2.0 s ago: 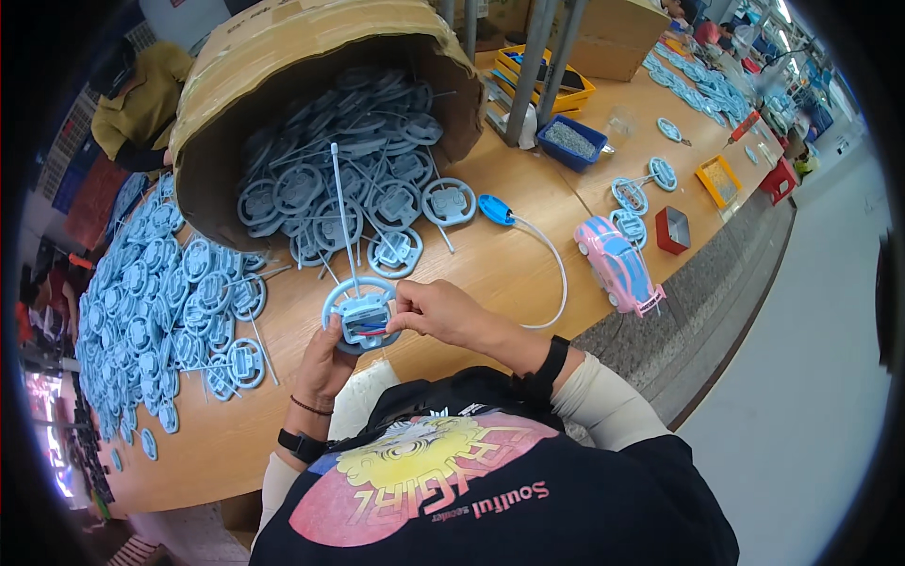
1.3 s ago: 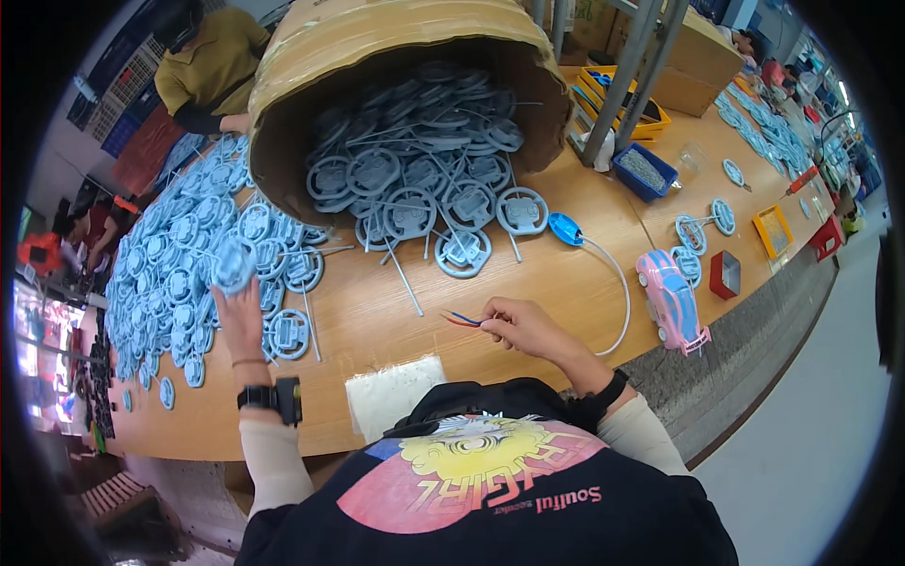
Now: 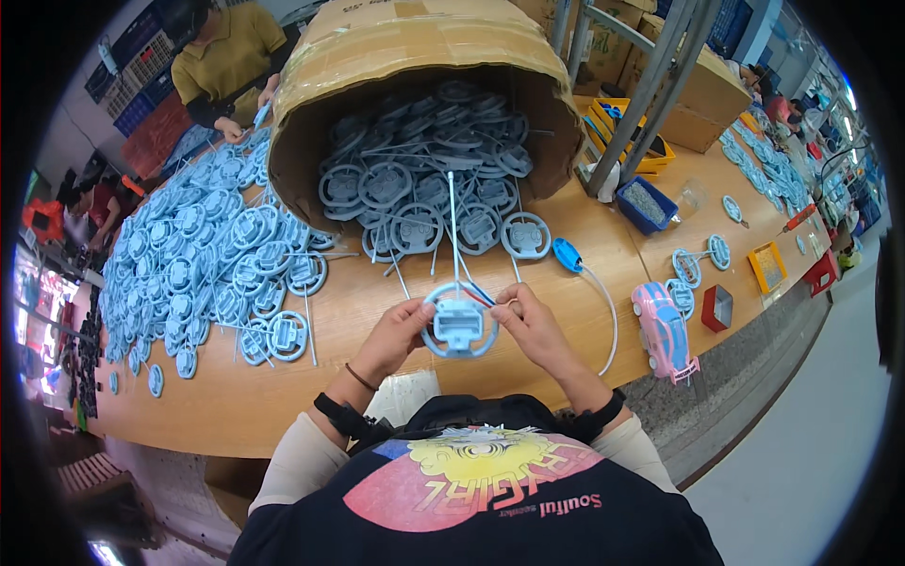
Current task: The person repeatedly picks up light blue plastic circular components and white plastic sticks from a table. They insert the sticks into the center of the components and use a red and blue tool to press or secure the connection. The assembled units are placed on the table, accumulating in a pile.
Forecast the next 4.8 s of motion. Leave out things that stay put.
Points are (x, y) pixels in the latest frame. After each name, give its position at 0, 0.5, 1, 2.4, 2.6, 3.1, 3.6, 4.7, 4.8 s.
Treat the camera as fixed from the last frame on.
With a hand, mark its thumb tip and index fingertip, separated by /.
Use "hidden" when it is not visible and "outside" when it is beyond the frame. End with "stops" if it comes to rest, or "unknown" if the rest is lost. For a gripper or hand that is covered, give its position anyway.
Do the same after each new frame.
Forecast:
red and blue wire probe tool: (485, 299) (471, 333) (458, 334) (475, 347) (475, 347) (475, 347) (475, 347) (476, 343) (475, 338)
light blue wheel with white stick: (458, 321) (456, 314) (442, 313) hidden hidden hidden hidden hidden hidden
light blue wheel with white stick: hidden hidden hidden hidden hidden hidden (410, 226) (410, 291) (400, 295)
left hand: (429, 306)/(443, 304) (427, 300)/(440, 295) (413, 300)/(432, 306) (403, 198)/(389, 162) (408, 221)/(399, 180) (412, 245)/(400, 200) (409, 226)/(405, 213) (380, 296)/(397, 292) (380, 302)/(391, 298)
right hand: (494, 312)/(500, 317) (486, 333)/(502, 329) (473, 335)/(489, 333) (459, 185)/(454, 181) (437, 140)/(433, 132) (434, 144)/(428, 134) (445, 154)/(431, 143) (492, 351)/(495, 340) (495, 345)/(499, 335)

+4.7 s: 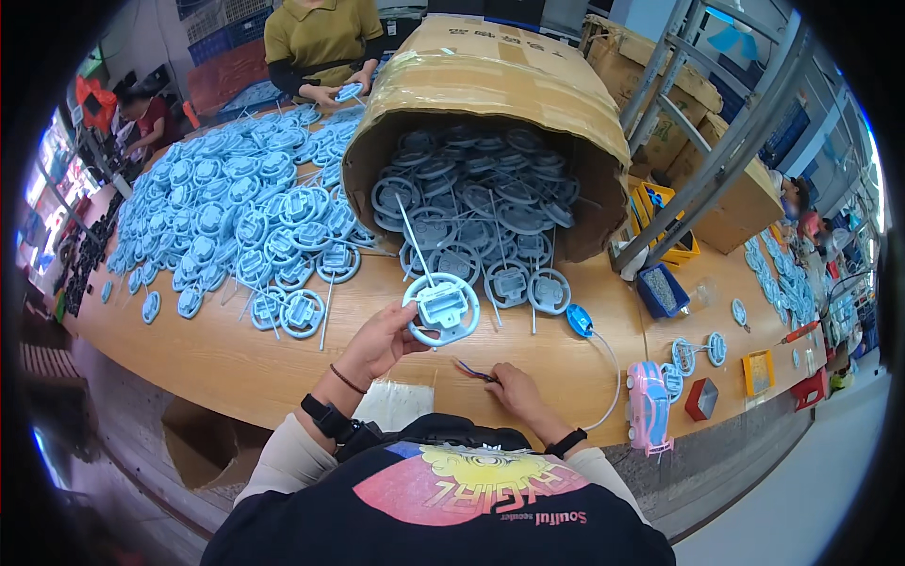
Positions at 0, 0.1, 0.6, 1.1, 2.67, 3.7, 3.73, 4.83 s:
red and blue wire probe tool: (478, 374) (480, 369) (476, 355) (475, 360) (467, 365) (440, 367) (440, 366) (483, 338)
light blue wheel with white stick: (440, 308) (427, 309) (450, 339) (444, 345) hidden (427, 354) (427, 354) hidden
left hand: (412, 304)/(427, 305) (408, 309)/(418, 310) (427, 330)/(437, 334) (418, 330)/(431, 334) unknown
right hand: (489, 386)/(495, 377) (495, 380)/(501, 373) (497, 366)/(501, 360) (491, 369)/(495, 365) (476, 376)/(475, 367) (459, 378)/(440, 363) (457, 377)/(438, 363) (488, 351)/(483, 364)

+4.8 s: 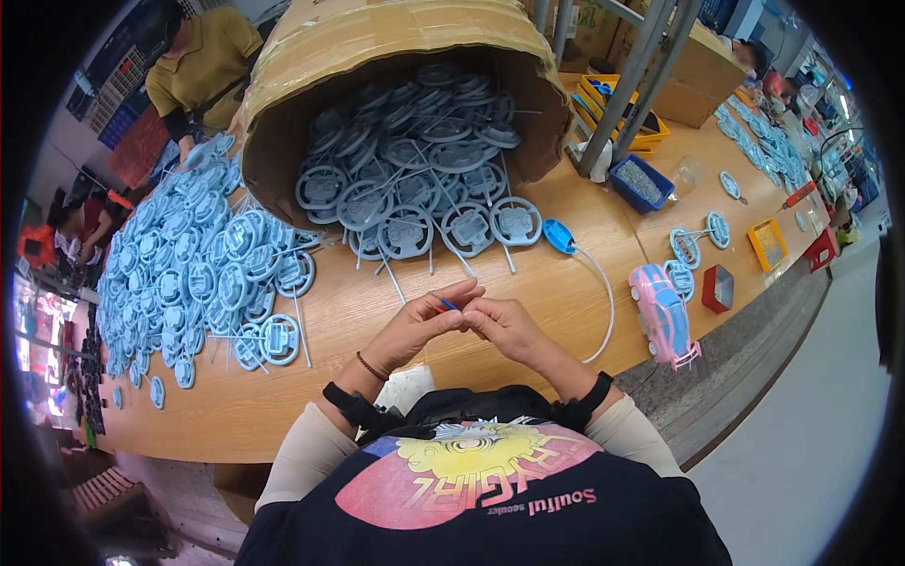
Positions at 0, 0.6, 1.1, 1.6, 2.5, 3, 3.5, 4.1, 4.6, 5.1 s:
red and blue wire probe tool: (451, 306) (441, 296) (457, 294) (464, 291) (451, 307) (443, 313) (448, 329) (452, 338) (444, 356) (449, 345)
light blue wheel with white stick: (365, 204) (365, 204) (365, 204) (368, 199) (369, 225) (376, 298) (409, 321) (425, 328) (421, 347) (301, 337)
left hand: (460, 315)/(472, 281) (448, 300)/(449, 266) (437, 292)/(438, 262) (395, 213)/(369, 185) (395, 229)/(357, 218) (359, 299)/(368, 293) (387, 319)/(399, 310) (394, 322)/(406, 311) (383, 333)/(411, 328) (276, 333)/(291, 320)
right hand: (464, 316)/(465, 329) (458, 303)/(454, 320) (468, 309)/(467, 308) (485, 305)/(489, 299) (471, 317)/(479, 314) (464, 319)/(473, 315) (468, 333)/(478, 328) (472, 345)/(479, 338) (464, 360)/(472, 352) (463, 353)/(473, 348)

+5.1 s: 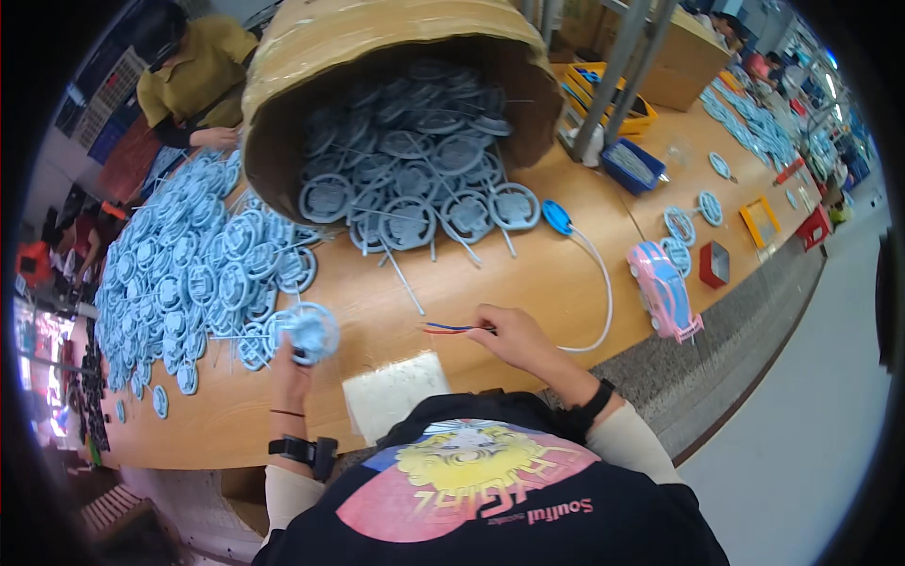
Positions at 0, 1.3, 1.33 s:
red and blue wire probe tool: (455, 330) (455, 310) (458, 311)
left hand: (279, 333)/(293, 319) (379, 315)/(385, 301) (383, 319)/(389, 304)
right hand: (470, 337)/(479, 332) (485, 312)/(493, 307) (486, 311)/(494, 306)

